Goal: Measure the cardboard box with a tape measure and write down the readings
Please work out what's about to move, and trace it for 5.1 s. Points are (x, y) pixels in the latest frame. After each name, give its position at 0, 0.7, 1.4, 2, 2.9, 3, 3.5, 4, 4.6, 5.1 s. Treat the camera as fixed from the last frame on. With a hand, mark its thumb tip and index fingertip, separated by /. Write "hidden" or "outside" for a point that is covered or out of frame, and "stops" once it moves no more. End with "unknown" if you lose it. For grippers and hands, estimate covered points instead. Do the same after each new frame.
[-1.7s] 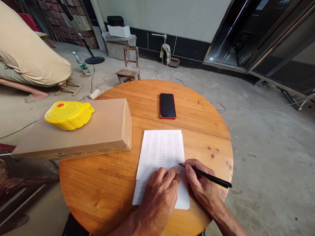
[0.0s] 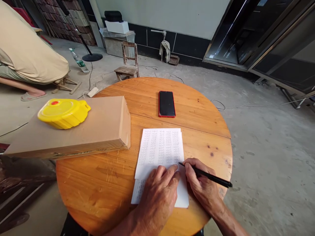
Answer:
black pen: (206, 174) (204, 173) (207, 173) (206, 172) (217, 168) (212, 167) (203, 165) (202, 165) (211, 168) (180, 152)
left hand: (170, 182)/(181, 172) (170, 183)/(181, 174) (170, 184)/(181, 173) (169, 184)/(182, 172) (171, 183)/(181, 175) (172, 183)/(180, 175) (174, 186)/(181, 177) (174, 185)/(181, 176) (174, 185)/(181, 176) (172, 185)/(178, 184)
right hand: (187, 163)/(183, 166) (187, 163)/(183, 166) (189, 162)/(185, 167) (187, 162)/(184, 166) (198, 157)/(194, 159) (195, 159)/(192, 162) (188, 163)/(188, 170) (187, 163)/(187, 169) (195, 161)/(192, 164) (183, 153)/(171, 144)

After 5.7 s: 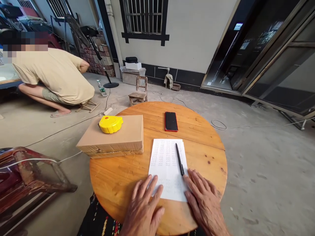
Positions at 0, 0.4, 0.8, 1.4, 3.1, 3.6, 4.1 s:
yellow tape measure: (111, 124) (111, 124) (111, 124) (151, 125) hidden hidden (142, 139)
left hand: (155, 203)/(163, 187) (162, 203)/(164, 184) unknown
right hand: (189, 190)/(185, 177) (197, 191)/(192, 180) (132, 145)/(130, 132) (141, 117)/(144, 119) unknown

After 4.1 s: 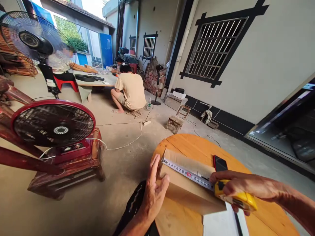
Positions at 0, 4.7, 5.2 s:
black pen: (238, 223) (238, 223) (239, 230)
yellow tape measure: (235, 196) hidden (191, 159)

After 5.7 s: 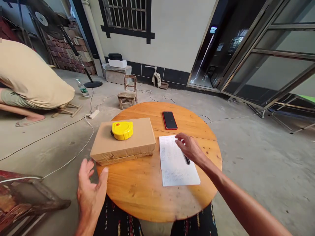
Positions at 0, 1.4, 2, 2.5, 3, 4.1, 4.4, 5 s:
black pen: (186, 155) (183, 139) (185, 141) (187, 138) (233, 162) (205, 166) (191, 160) (189, 163)
white paper sheets: (177, 160) (177, 160) (177, 160) (177, 160) (185, 160) (187, 158) stops
left hand: (107, 168)/(86, 159) (189, 196)/(187, 182) unknown
right hand: (176, 140)/(173, 139) (184, 144)/(176, 137) (187, 146)/(179, 138) (185, 141)/(180, 137) (221, 153)/(219, 155) (190, 160)/(188, 164) (178, 156)/(178, 161) (174, 158)/(175, 163)

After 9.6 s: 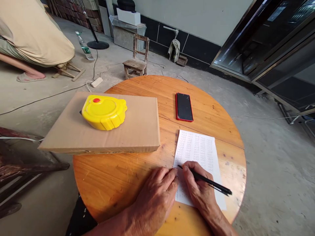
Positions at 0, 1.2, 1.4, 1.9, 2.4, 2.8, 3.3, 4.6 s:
black pen: (205, 179) (209, 180) (208, 180) (205, 180) (209, 178) (207, 179) (209, 178) (242, 216)
left hand: (172, 187)/(181, 176) (172, 186)/(180, 178) (172, 185)/(180, 178) (172, 186)/(181, 177) (172, 185)/(180, 179) (171, 186)/(179, 179) (172, 185)/(180, 180) (187, 220)/(187, 197)
right hand: (185, 166)/(183, 174) (189, 166)/(186, 172) (187, 166)/(185, 173) (186, 167)/(184, 174) (189, 165)/(186, 172) (188, 166)/(186, 172) (187, 166)/(186, 173) (234, 206)/(225, 189)

